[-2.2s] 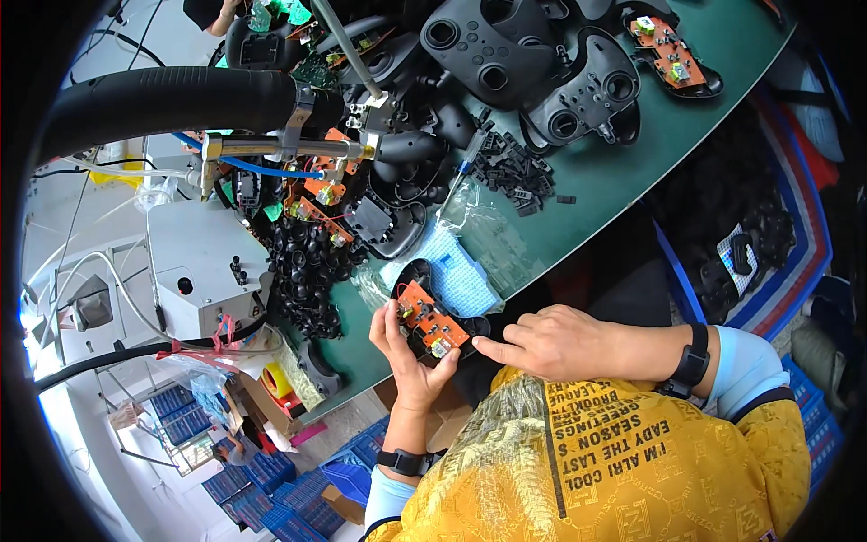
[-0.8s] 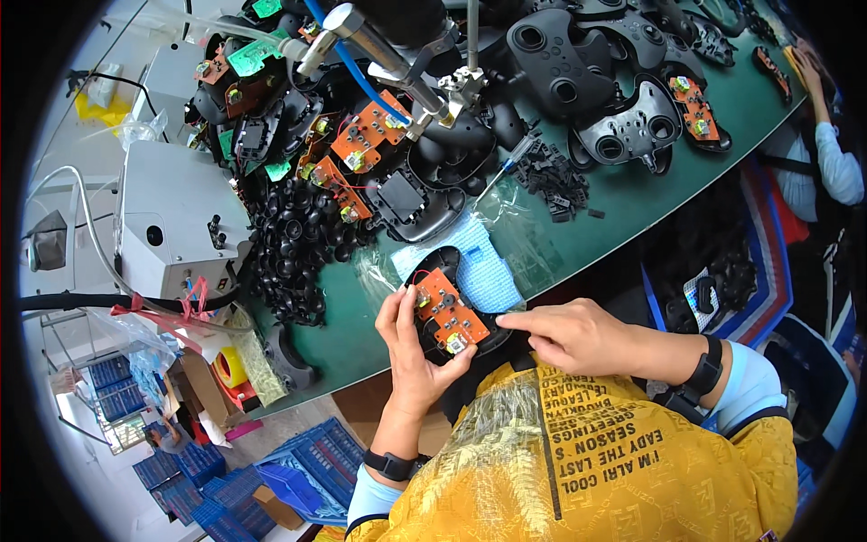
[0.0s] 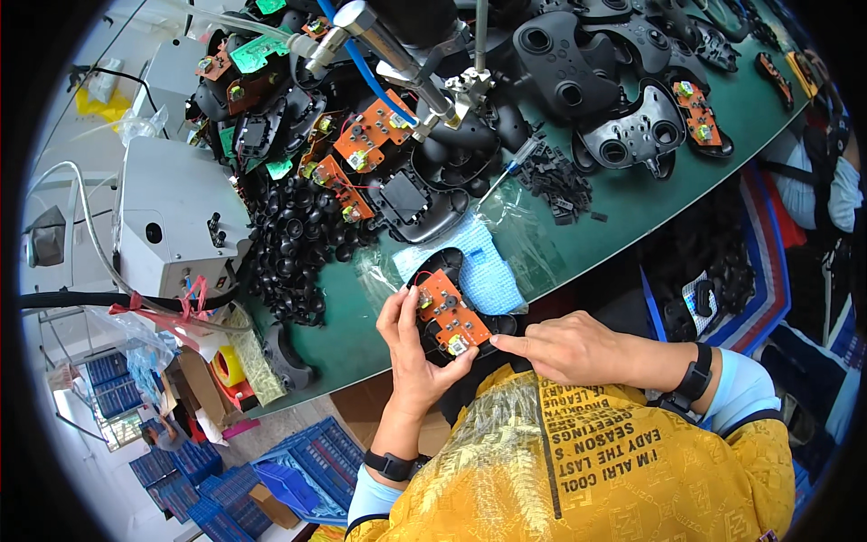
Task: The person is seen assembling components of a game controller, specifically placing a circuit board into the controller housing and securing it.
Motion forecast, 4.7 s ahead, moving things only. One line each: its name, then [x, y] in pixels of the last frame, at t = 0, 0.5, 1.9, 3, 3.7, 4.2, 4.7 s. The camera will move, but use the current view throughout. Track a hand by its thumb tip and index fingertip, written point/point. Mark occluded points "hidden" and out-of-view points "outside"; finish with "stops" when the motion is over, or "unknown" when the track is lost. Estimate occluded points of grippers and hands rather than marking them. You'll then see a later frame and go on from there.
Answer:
black controller housing with orange circuit board: [451, 313] [462, 312] [474, 306] hidden [459, 285] stops
left hand: [472, 348]/[413, 287] [480, 347]/[425, 289] [489, 342]/[429, 283] unknown
right hand: [534, 360]/[496, 335] [540, 350]/[503, 333] [494, 286]/[468, 257] [533, 328]/[512, 311] [534, 330]/[504, 311] [533, 334]/[508, 318] [536, 337]/[508, 317]

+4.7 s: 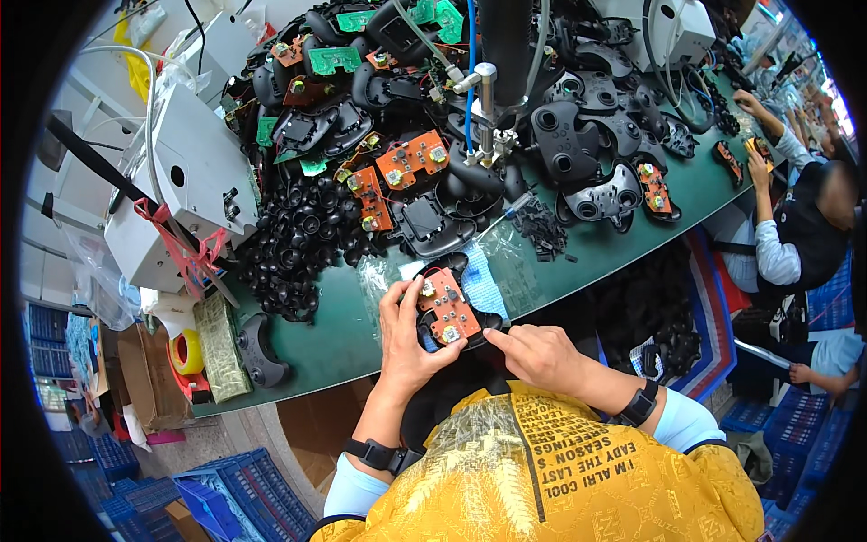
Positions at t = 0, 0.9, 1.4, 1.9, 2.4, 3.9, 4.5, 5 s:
black controller housing with orange circuit board: [450, 305] [450, 308] [448, 309] [453, 306] [426, 331] [457, 305] stops
black controller front cover: [565, 144] [565, 144] [565, 144] [575, 146] [439, 307] [532, 239] [511, 213] hidden
left hand: [456, 342]/[419, 277] [460, 344]/[424, 280] [461, 350]/[416, 284] [470, 348]/[424, 278] [422, 333]/[395, 295] [436, 336]/[432, 339] [346, 241]/[334, 224] [354, 217]/[347, 207]
right hand: [511, 355]/[492, 331] [514, 290]/[499, 265] [545, 194]/[554, 162] [582, 187]/[617, 134] [466, 359]/[463, 283] [530, 285]/[550, 235] [502, 254]/[497, 233] [434, 210]/[430, 193]

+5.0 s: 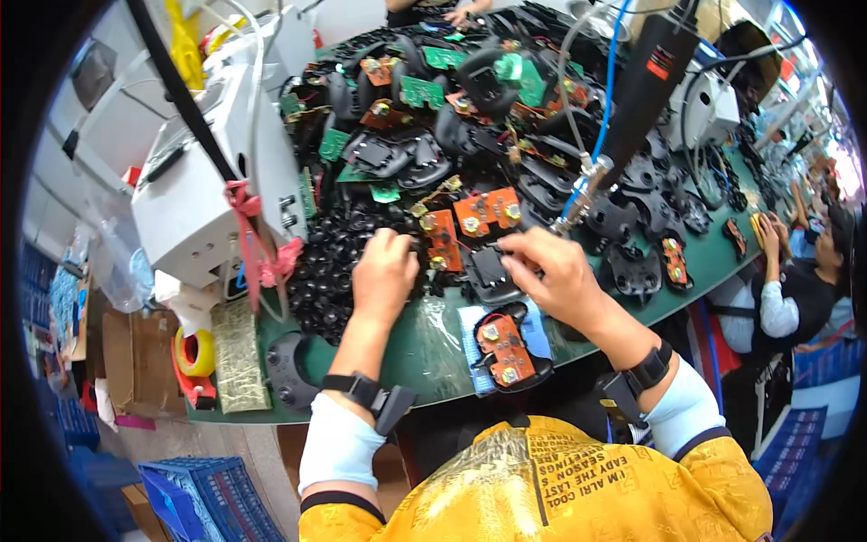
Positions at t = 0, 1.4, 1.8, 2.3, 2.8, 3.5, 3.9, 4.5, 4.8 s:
black controller housing with orange circuit board: [507, 351] [504, 343] [509, 335] [507, 337] [520, 335] [515, 339] [513, 353] [487, 332] [518, 315]
left hand: [412, 253]/[408, 243] [468, 363]/[464, 363] [467, 341]/[457, 344] [468, 344]/[460, 335] [488, 343]/[477, 326] [498, 340]/[484, 325] [500, 343]/[498, 336] [465, 326]/[463, 311] [502, 316]/[491, 301]
right hand: [511, 264]/[512, 248] [548, 343]/[558, 347] [551, 344]/[556, 350] [548, 344]/[553, 354] [551, 343]/[554, 354] [559, 327]/[566, 332] [555, 319]/[560, 314] [540, 352]/[545, 343] [554, 342]/[561, 333]

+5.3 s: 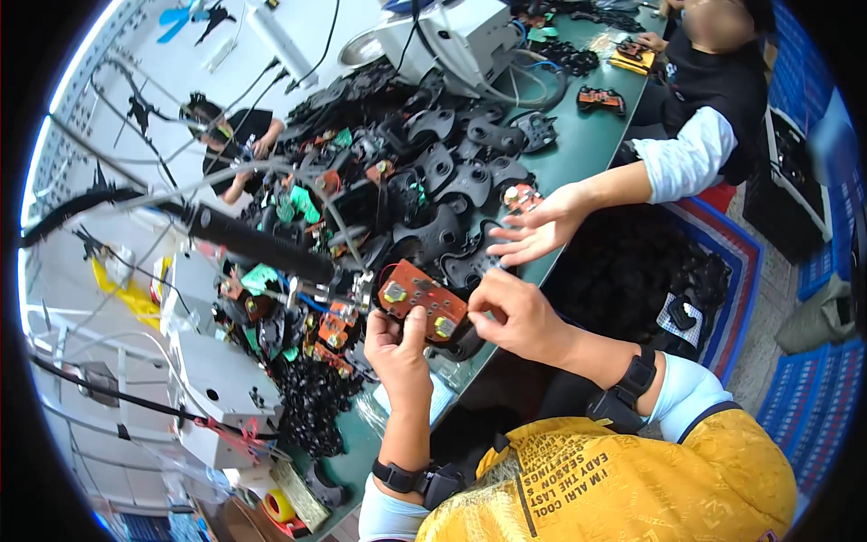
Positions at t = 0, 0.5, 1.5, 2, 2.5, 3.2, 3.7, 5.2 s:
black controller housing with orange circuit board: [423, 302] [344, 335] [363, 351] [407, 311] [426, 301] [443, 311] [419, 308] [423, 316]
small blue-handled screwdriver: hidden hidden [391, 253] [475, 283] [492, 285] [504, 297] [490, 304] [482, 317]
left hand: [415, 305]/[404, 304] [337, 342]/[322, 326] [350, 361]/[347, 341] [393, 313]/[391, 298] [416, 301]/[408, 291] [431, 309]/[433, 297] [414, 314]/[397, 298] [420, 325]/[401, 313]
right hand: [476, 316]/[481, 309] [481, 314]/[482, 310] [398, 272]/[392, 266] [500, 284]/[477, 276] [513, 282]/[508, 280] [515, 294]/[502, 301] [511, 312]/[507, 305] [493, 329]/[486, 311]

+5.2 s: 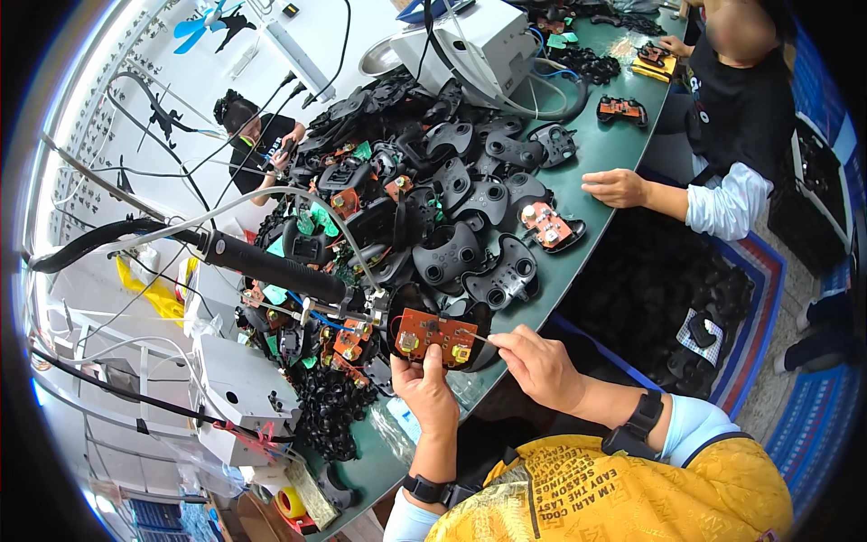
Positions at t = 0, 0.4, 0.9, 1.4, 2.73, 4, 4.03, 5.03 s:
black controller housing with orange circuit board: [436, 337] [426, 335] [438, 335] [445, 335] [444, 336] [430, 338] [432, 333] [448, 322]
small blue-handled screwdriver: [493, 343] [500, 364] [483, 313] [486, 339] [503, 351] [487, 367] [495, 361] [526, 358]
left hand: [433, 346]/[415, 333] [421, 341]/[406, 330] [433, 342]/[416, 326] [441, 341]/[425, 324] [438, 341]/[427, 325] [429, 339]/[416, 319] [428, 340]/[416, 320] [444, 324]/[435, 309]
right hand: [504, 355]/[497, 337] [515, 373]/[508, 363] [483, 330]/[485, 311] [488, 341]/[488, 333] [509, 349]/[495, 331] [502, 362]/[494, 344] [505, 361]/[499, 342] [534, 360]/[530, 343]

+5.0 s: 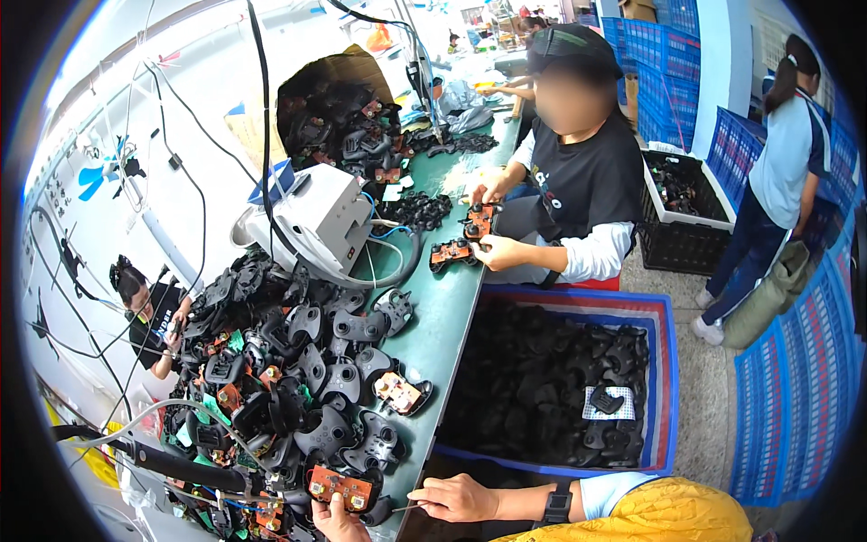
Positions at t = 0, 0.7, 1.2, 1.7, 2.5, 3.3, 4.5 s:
black controller housing with orange circuit board: [341, 489] [349, 491] [332, 466] [336, 466] [341, 504] outside outside
small blue-handled screwdriver: [413, 505] [421, 333] [419, 335] [420, 334] [422, 333] [409, 537] outside
left hand: [338, 492]/[328, 480] [346, 496]/[336, 485] [339, 478]/[329, 466] [342, 477]/[331, 464] [342, 515]/[334, 501] outside outside
right hand: [422, 505]/[412, 494] [423, 338]/[425, 327] [426, 340]/[424, 331] [426, 339]/[425, 331] [426, 338]/[428, 335] [414, 541]/[401, 533] outside

